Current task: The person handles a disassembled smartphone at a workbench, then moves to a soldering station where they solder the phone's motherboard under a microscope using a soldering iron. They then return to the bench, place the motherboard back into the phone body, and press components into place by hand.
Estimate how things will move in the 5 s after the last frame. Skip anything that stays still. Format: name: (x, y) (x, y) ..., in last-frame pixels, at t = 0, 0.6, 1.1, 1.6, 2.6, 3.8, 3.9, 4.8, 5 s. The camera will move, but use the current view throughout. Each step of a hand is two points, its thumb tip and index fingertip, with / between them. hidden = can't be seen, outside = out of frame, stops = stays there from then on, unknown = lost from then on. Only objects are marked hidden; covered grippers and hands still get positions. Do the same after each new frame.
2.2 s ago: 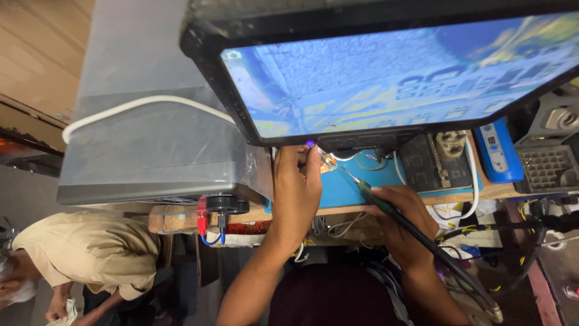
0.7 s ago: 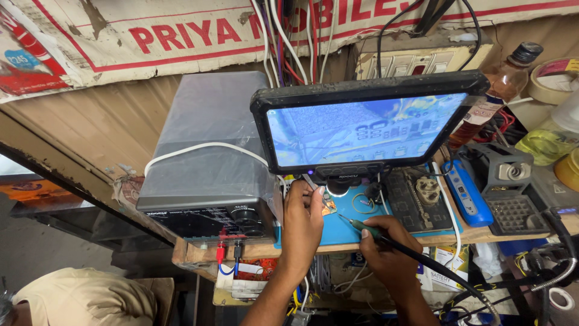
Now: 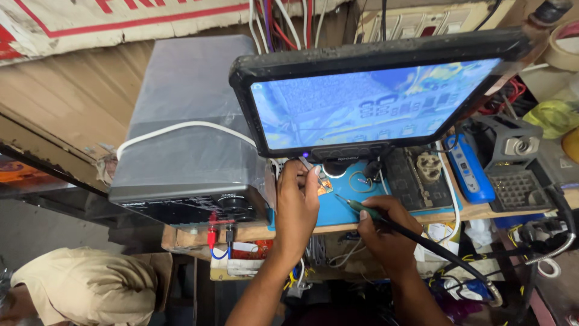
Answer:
green-handled soldering iron: (373, 214) (367, 209) (368, 206) stops

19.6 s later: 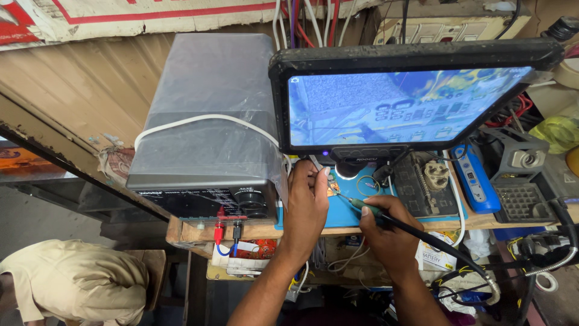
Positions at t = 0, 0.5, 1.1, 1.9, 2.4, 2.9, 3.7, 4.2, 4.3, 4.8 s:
green-handled soldering iron: (374, 211) (373, 211) (378, 212) (379, 212) (385, 220) (472, 276) (568, 178) (549, 171) stops
metal tweezers: (318, 164) (318, 164) (317, 164) (315, 163) (317, 165) (311, 188) (227, 292) hidden hidden hidden
green and copper phone motherboard: (332, 188) (332, 188) (332, 188) (331, 188) (331, 190) (320, 189) (320, 189) (320, 189) (320, 189) (326, 183)
left hand: (326, 171)/(320, 171) (326, 171)/(321, 171) (325, 171)/(319, 171) (325, 170)/(319, 170) (327, 173)/(320, 174) (322, 207)/(315, 200) (227, 270)/(219, 266) (333, 293)/(329, 282) (348, 291)/(346, 279) (315, 213)/(326, 186)
right hand: (365, 208)/(371, 201) (365, 208)/(370, 201) (369, 209)/(376, 201) (370, 209)/(376, 202) (375, 216)/(381, 208) (461, 270)/(466, 261) (540, 172)/(549, 172) (365, 308)/(368, 271) (358, 292)/(357, 270) (458, 161)/(494, 150)

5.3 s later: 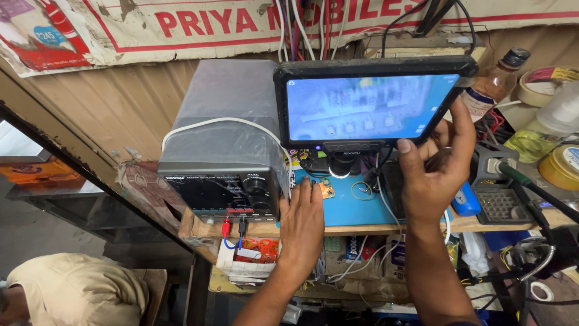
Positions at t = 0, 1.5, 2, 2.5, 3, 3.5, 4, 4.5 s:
digital microscope with screen: (366, 107) (367, 112) (367, 112) (363, 111) (355, 110) (355, 109) (364, 109) (363, 109)
left hand: (310, 213)/(313, 183) (310, 216)/(314, 183) (329, 227)/(326, 210) (322, 190)/(295, 159) (305, 171)/(286, 147) (307, 173)/(293, 147) (315, 181)/(303, 154) (318, 184)/(305, 153)
right hand: (400, 139)/(456, 105) (433, 177)/(474, 154) (413, 194)/(463, 173) (375, 152)/(442, 117) (398, 158)/(449, 128) (403, 165)/(420, 143) (359, 180)/(369, 170) (362, 180)/(372, 168)

